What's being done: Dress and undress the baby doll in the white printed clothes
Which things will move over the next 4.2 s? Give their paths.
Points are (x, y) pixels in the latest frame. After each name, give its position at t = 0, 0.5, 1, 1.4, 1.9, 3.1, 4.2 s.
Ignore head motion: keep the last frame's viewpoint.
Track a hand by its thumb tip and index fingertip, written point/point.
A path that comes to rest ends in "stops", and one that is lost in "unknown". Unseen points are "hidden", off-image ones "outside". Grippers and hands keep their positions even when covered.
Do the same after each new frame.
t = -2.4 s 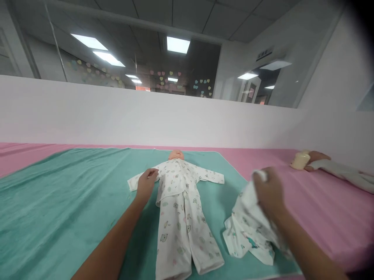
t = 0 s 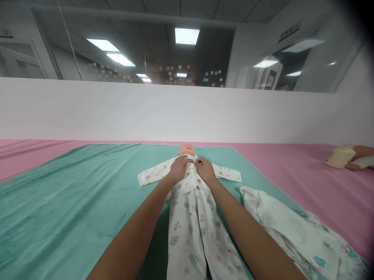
white baby shirt with small green print: (189, 176) (190, 171) (190, 173) (190, 175) (192, 173) (190, 169) (167, 180)
left hand: (185, 164)/(193, 162) (187, 173)/(193, 169) (185, 175)/(194, 172) (185, 176)/(194, 172) (187, 177)/(194, 170) (158, 170)/(157, 173) (162, 167)/(164, 165)
right hand: (197, 162)/(195, 164) (192, 176)/(199, 179) (200, 174)/(200, 179) (199, 173)/(199, 175) (198, 173)/(196, 173) unknown

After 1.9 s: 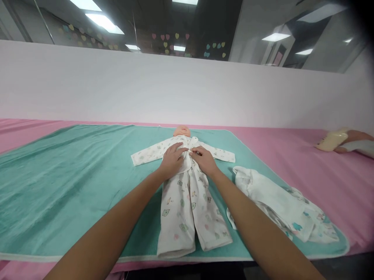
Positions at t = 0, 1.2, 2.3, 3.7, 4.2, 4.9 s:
white baby shirt with small green print: (186, 154) (184, 150) (161, 161) (160, 162) (214, 160) (212, 160)
left hand: (181, 158)/(189, 151) (151, 151)/(150, 154) (156, 148)/(158, 147) (150, 155)/(150, 153) (163, 148)/(164, 147) (199, 154)/(203, 147)

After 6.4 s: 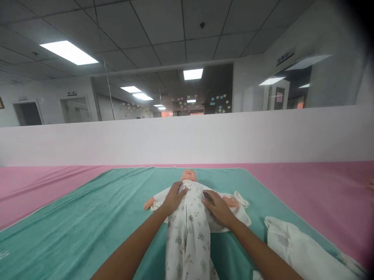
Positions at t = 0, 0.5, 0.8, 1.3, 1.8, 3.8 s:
white baby pants with small green print: (189, 237) (187, 251) outside outside outside outside
left hand: (186, 188)/(185, 183) (184, 198)/(180, 200) (174, 229)/(172, 224) (166, 268)/(163, 272) outside/(183, 279) outside
right hand: (207, 198)/(205, 191) (193, 197)/(199, 201) (202, 222)/(211, 228) outside/(218, 277) outside/(204, 264) unknown

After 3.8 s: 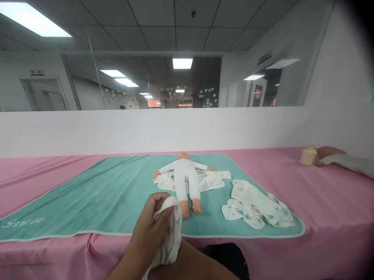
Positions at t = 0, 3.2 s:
white baby pants with small green print: (168, 232) (159, 204)

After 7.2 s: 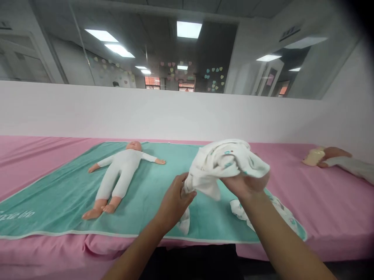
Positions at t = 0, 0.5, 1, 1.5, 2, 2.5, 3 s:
white baby shirt with teal print: (225, 163) (208, 182) (193, 193) (186, 209) (188, 217) (172, 183) (198, 212)
left hand: (194, 193)/(191, 178) (153, 186)/(162, 192) (151, 173)/(160, 166) (150, 186)/(165, 178) (166, 174)/(181, 171) (116, 178)/(139, 166) (187, 187)/(178, 194)
right hand: (247, 152)/(229, 155) (279, 157)/(282, 164) (240, 192)/(238, 193) (196, 178)/(198, 178) (178, 192)/(181, 185) (213, 167)/(209, 164) (213, 172)/(200, 166)

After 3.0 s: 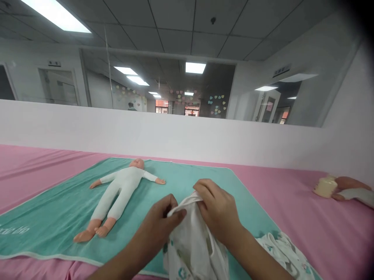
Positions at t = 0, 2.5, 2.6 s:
white baby shirt with teal print: (192, 241) (189, 200) (189, 199)
left hand: (182, 211)/(172, 218) (174, 213)/(176, 216) (174, 211)/(177, 213)
right hand: (208, 198)/(196, 191) (225, 206)/(227, 204) (224, 206)/(226, 204)

